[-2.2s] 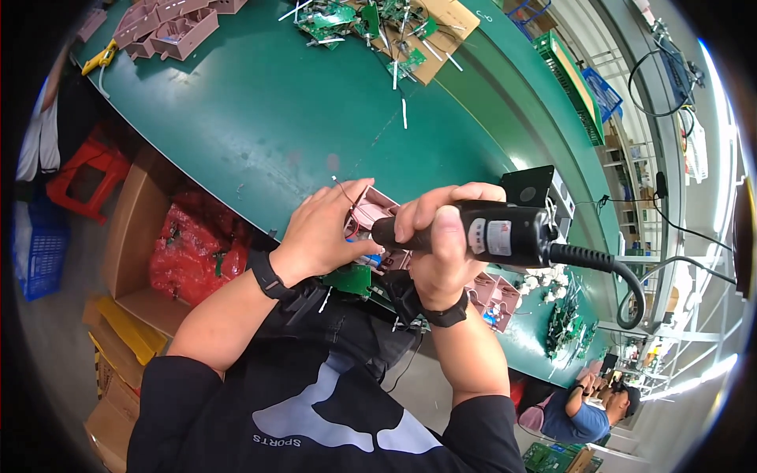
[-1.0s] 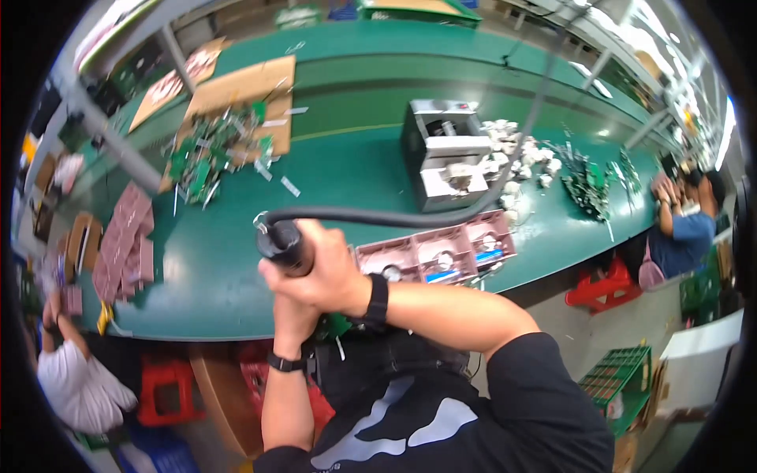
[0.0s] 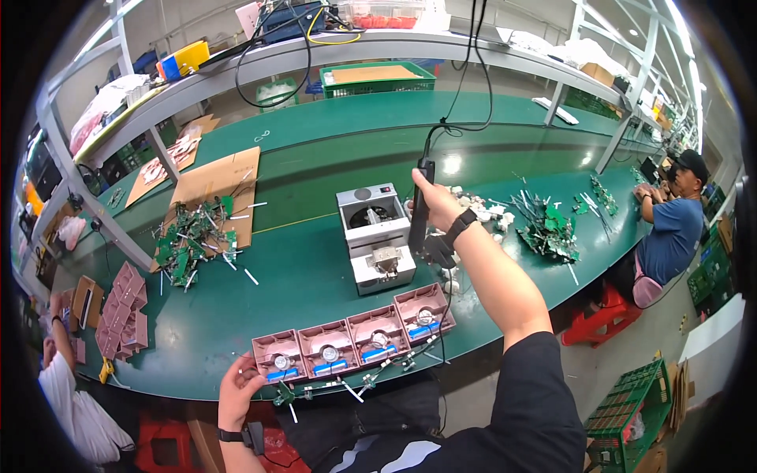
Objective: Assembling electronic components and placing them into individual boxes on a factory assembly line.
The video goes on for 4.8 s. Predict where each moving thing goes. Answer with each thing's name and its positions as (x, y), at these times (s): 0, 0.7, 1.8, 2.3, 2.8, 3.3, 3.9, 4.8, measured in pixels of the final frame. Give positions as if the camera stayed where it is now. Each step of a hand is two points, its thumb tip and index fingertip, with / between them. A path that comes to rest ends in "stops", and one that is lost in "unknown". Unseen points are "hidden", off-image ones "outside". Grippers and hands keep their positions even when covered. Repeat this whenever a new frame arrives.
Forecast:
black electric screwdriver: (421, 203) (412, 207) hidden hidden hidden (407, 217) stops
pair of pink housings with wired boards: (303, 352) (303, 352) (306, 351) (298, 349) (260, 279) (294, 191) (340, 176) (340, 176)
left hand: (261, 377)/(248, 351) (237, 363)/(236, 360) (310, 361)/(300, 367) (299, 361)/(294, 372) (257, 293)/(250, 304) (285, 200)/(280, 203) (308, 185)/(294, 195) (332, 314)/(323, 322)
right hand: (412, 174)/(413, 186) (408, 201)/(409, 194) (472, 294)/(475, 298) (474, 306)/(477, 312) (472, 307)/(476, 314) (478, 311)/(480, 318) (481, 307)/(481, 311) (418, 326)/(428, 324)

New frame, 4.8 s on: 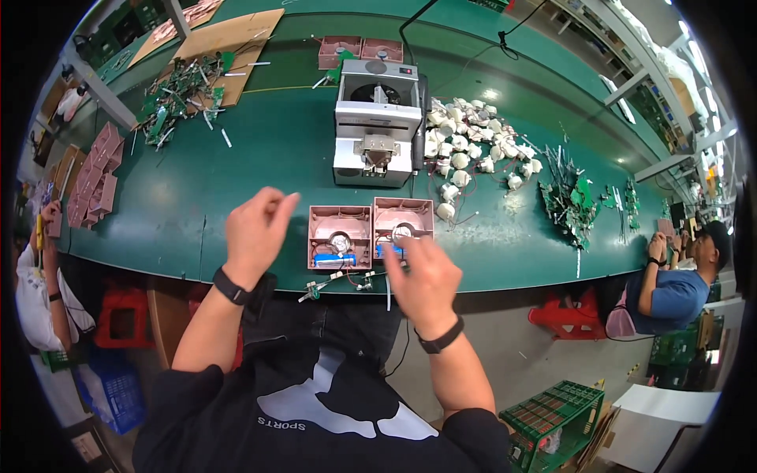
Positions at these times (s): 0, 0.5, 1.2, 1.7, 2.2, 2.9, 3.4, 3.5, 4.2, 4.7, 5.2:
pair of pink housings with wired boards: (371, 234) (367, 245) (246, 108) (355, 57) (387, 60) (411, 63) stops
pink housing with blue battery: hidden hidden hidden hidden (95, 171) (95, 171) (97, 174) (96, 172) (98, 156) (214, 207) (243, 220)
pink housing with blue battery: hidden hidden hidden hidden (107, 143) (107, 143) (115, 146) (113, 146) (127, 134) (265, 215) (294, 226)
left hand: (296, 202)/(284, 209) (210, 231)/(205, 235) (189, 235)/(186, 234) (189, 240)/(186, 242) (193, 231)/(189, 233) (98, 168)/(95, 175) (102, 157)/(98, 163) (101, 158)/(98, 162) (110, 152)/(107, 162) (234, 220)/(227, 228) (271, 231)/(260, 239)
right hand: (390, 246)/(403, 248) (366, 258)/(378, 264) (261, 111)/(276, 111) (360, 45)/(367, 49) (380, 36)/(394, 35) (313, 286)/(329, 285) (331, 277)/(345, 288) (332, 277)/(346, 289) (327, 275)/(339, 281) (367, 267)/(361, 275) outside

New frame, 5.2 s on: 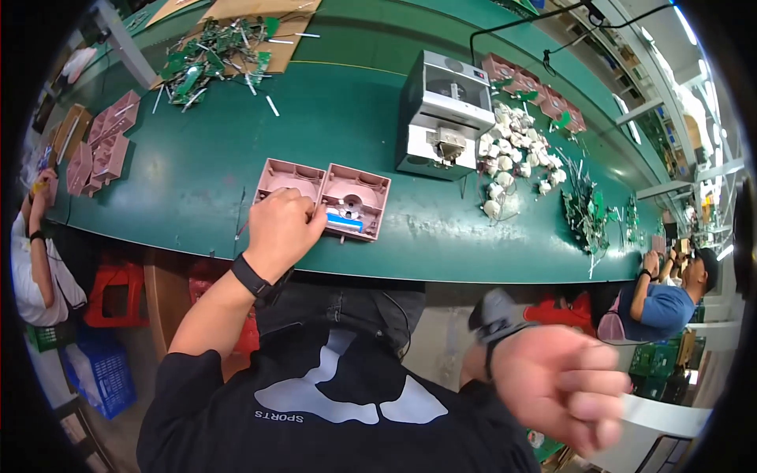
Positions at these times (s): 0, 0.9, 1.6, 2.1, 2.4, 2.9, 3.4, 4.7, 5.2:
pink housing with blue battery: (290, 192) (299, 199) (309, 200) (316, 198) stops
pink housing with blue battery: (354, 202) (360, 203) (367, 205) (380, 201) stops
small white motor with wire: hidden hidden hidden hidden hidden (566, 162) (558, 140) (380, 225) (350, 273)
small white motor with wire: hidden hidden hidden hidden hidden hidden hidden (366, 260) (328, 274)
left hand: (323, 206)/(309, 213) (308, 239)/(308, 159) (313, 241)/(318, 163) (321, 264)/(306, 194) (327, 293)/(326, 257) (348, 280)/(348, 248) (334, 290)/(331, 264) (344, 214)/(390, 235) (349, 288)/(360, 262)
right hand: (569, 422)/(574, 410) (394, 213)/(400, 196) (397, 220)/(401, 201) (493, 192)/(503, 183) (479, 211)/(489, 204) (576, 138)/(554, 135) (559, 124)/(561, 130) (404, 206)/(378, 213) (362, 271)/(360, 250)

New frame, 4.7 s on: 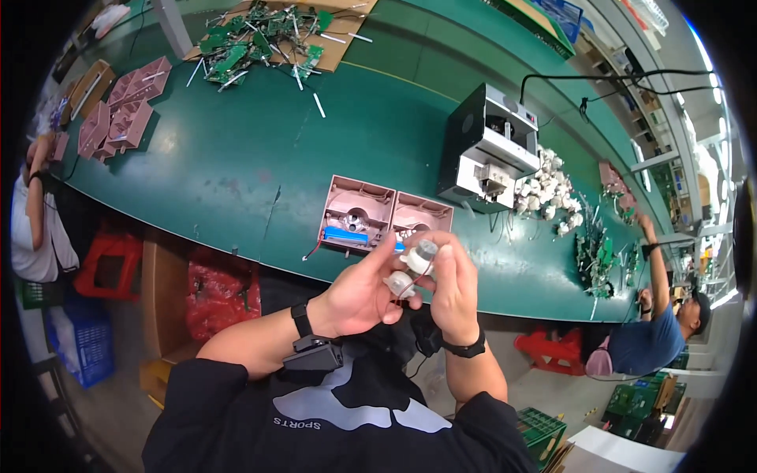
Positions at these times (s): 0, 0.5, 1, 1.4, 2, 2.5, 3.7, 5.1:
small white motor with wire: (421, 254) (383, 299) (377, 311) (370, 315) (364, 315) (370, 311) (418, 242) (458, 231)
small white motor with wire: (400, 285) (362, 294) (355, 313) (343, 310) (340, 310) (340, 309) (327, 307) (337, 131)
left hand: (385, 237)/(425, 263) (384, 312)/(392, 286) (380, 326)/(385, 285) (367, 325)/(379, 289) (367, 327)/(374, 290) (369, 322)/(376, 286) (359, 323)/(352, 304) (239, 78)/(231, 48)
right hand: (450, 241)/(418, 241) (401, 298)/(398, 276) (375, 326)/(383, 299) (373, 329)/(379, 314) (374, 321)/(376, 314) (375, 316)/(381, 298) (422, 252)/(425, 235) (481, 284)/(496, 274)

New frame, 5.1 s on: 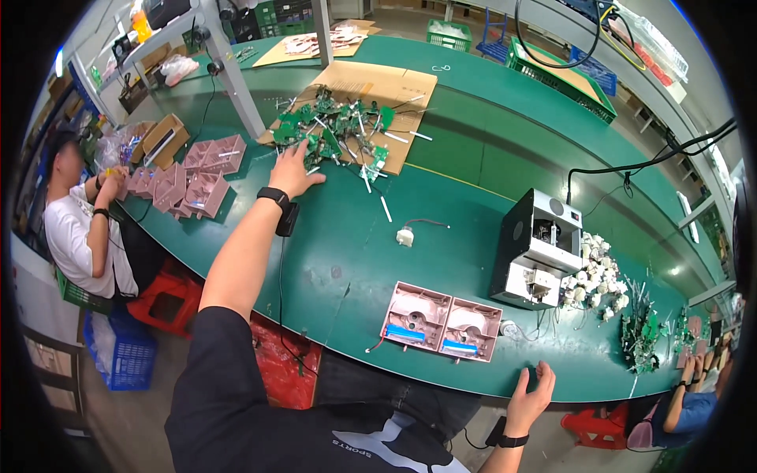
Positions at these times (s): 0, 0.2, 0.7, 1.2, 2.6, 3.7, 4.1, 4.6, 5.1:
green circuit board with knob: hidden hidden (334, 140) (367, 141) (334, 52) (310, 92) (338, 216) (328, 316) (393, 408)
left hand: (314, 169)/(305, 139) (310, 168)/(301, 138) (344, 138)/(337, 117) (370, 150)/(365, 142) (339, 57)/(337, 54) (325, 94)/(322, 86) (339, 227)/(333, 214) (331, 290)/(346, 298) (391, 424)/(398, 359)
right hand: (527, 373)/(542, 363) (525, 369)/(533, 364) (528, 367)/(530, 367) (523, 369)/(525, 370) (518, 365)/(520, 366) (512, 384)/(515, 376) (514, 384)/(516, 377) (488, 387)/(494, 379) (407, 421)/(414, 404)

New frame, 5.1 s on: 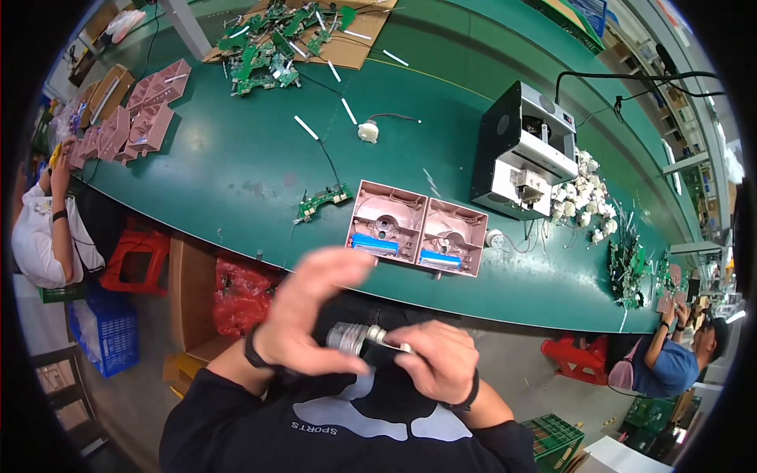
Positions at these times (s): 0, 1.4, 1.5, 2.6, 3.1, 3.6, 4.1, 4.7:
pink housing with blue battery: (387, 222) (386, 242) (387, 243) (374, 245) (360, 268) (387, 222) stops
green circuit board with knob: (369, 339) (335, 339) (335, 338) (379, 329) (345, 322) (361, 276) (368, 275) (375, 273)
green circuit board with knob: (322, 202) (322, 202) (322, 202) (322, 202) (322, 202) hidden hidden (302, 197)
left hand: (367, 363)/(367, 275) (355, 273)/(398, 235) (354, 277)/(397, 241) (332, 288)/(361, 267) (333, 301)/(348, 279) (356, 253)/(378, 235) (345, 253)/(377, 226) (296, 211)/(292, 207)
right hand: (387, 355)/(393, 334) (359, 343)/(363, 340) (360, 341)/(364, 338) (420, 327)/(424, 308) (367, 314)/(365, 311) (378, 278)/(391, 289) (391, 316)/(411, 328) (394, 323)/(408, 308)

